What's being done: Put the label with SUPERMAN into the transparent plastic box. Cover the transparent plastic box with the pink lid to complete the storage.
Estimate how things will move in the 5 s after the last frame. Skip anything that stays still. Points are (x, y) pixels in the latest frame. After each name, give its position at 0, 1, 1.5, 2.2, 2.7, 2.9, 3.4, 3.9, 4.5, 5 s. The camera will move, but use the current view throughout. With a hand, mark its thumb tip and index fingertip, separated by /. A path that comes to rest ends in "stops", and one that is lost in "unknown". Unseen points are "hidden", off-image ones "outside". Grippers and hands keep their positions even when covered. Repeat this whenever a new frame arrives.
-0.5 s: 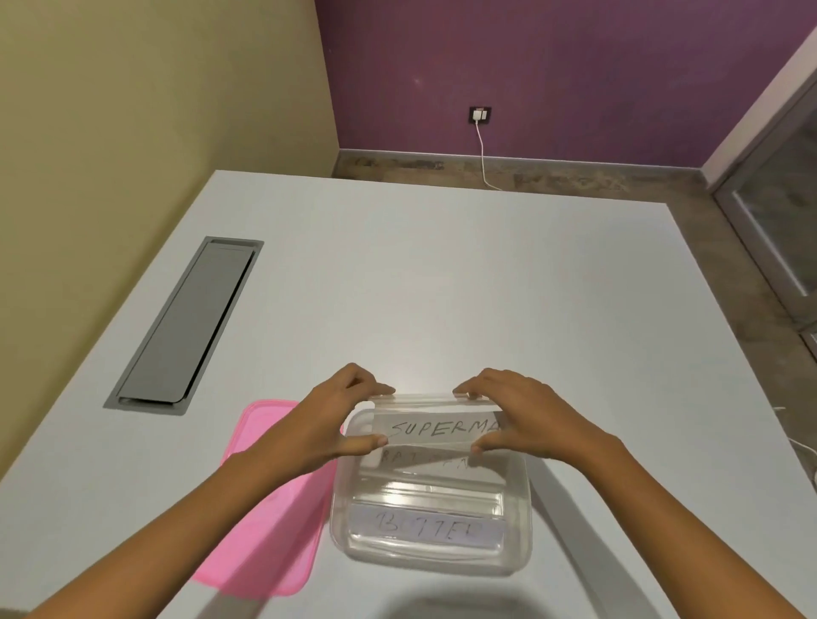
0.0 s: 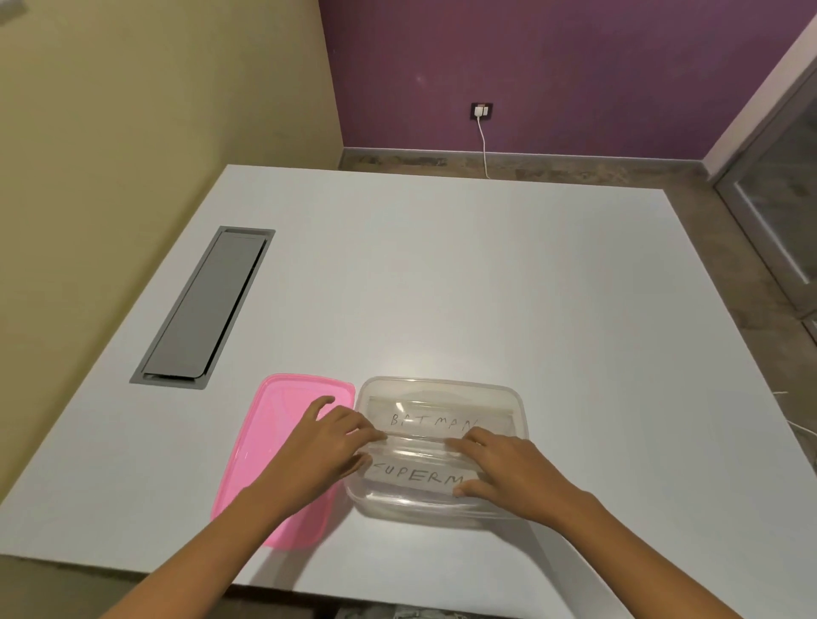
clear label holder marked SUPERMAN: (428, 473) (431, 490) (434, 489) (431, 490) (431, 490) (431, 490) (431, 490) hidden hidden hidden
pink plastic lid: (283, 457) (283, 457) (283, 457) (288, 456) (281, 439) (278, 403) (340, 352) (442, 446) (444, 449) (439, 445)
left hand: (360, 479)/(379, 451) (412, 440)/(428, 394) (424, 436)/(434, 387) (322, 501)/(320, 488) (302, 519)/(302, 514) (257, 463)/(264, 455) (198, 385)/(233, 380) (324, 362)/(356, 371) (374, 367)/(369, 378) (368, 371)/(367, 384)
right hand: (451, 485)/(443, 435) (471, 489)/(450, 456) (472, 487)/(455, 462) (502, 424)/(494, 400) (503, 438)/(496, 398) (503, 437)/(496, 398) (511, 393)/(531, 360) (582, 435)/(544, 453) (545, 393)/(546, 421) (525, 381)/(534, 402)

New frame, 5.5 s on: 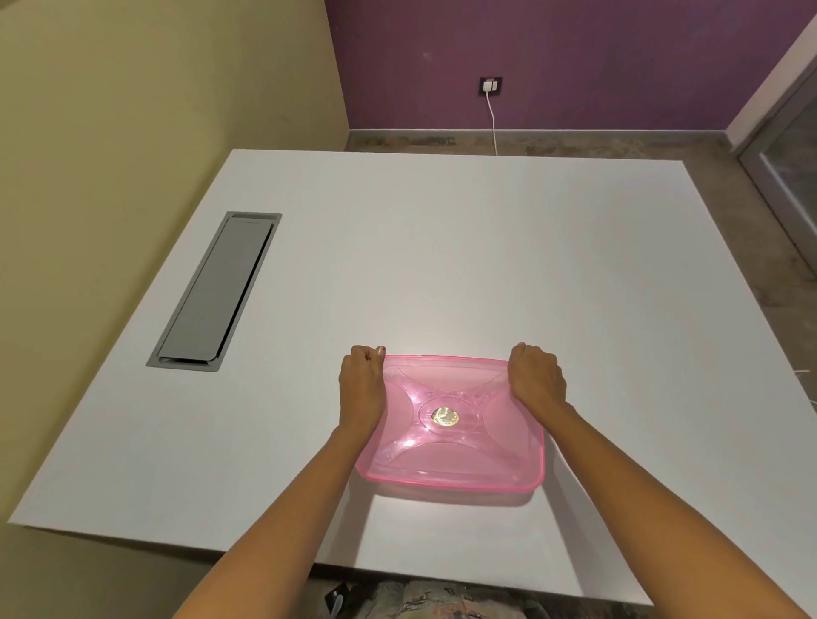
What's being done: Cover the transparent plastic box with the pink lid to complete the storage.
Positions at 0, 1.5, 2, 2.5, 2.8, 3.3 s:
left hand: (376, 350)/(378, 363) (369, 371)/(364, 396) (339, 404)/(359, 424) stops
right hand: (529, 352)/(520, 373) (530, 345)/(523, 370) (530, 349)/(524, 370) (529, 353)/(528, 368) (541, 419)/(542, 439) (547, 423)/(542, 440)

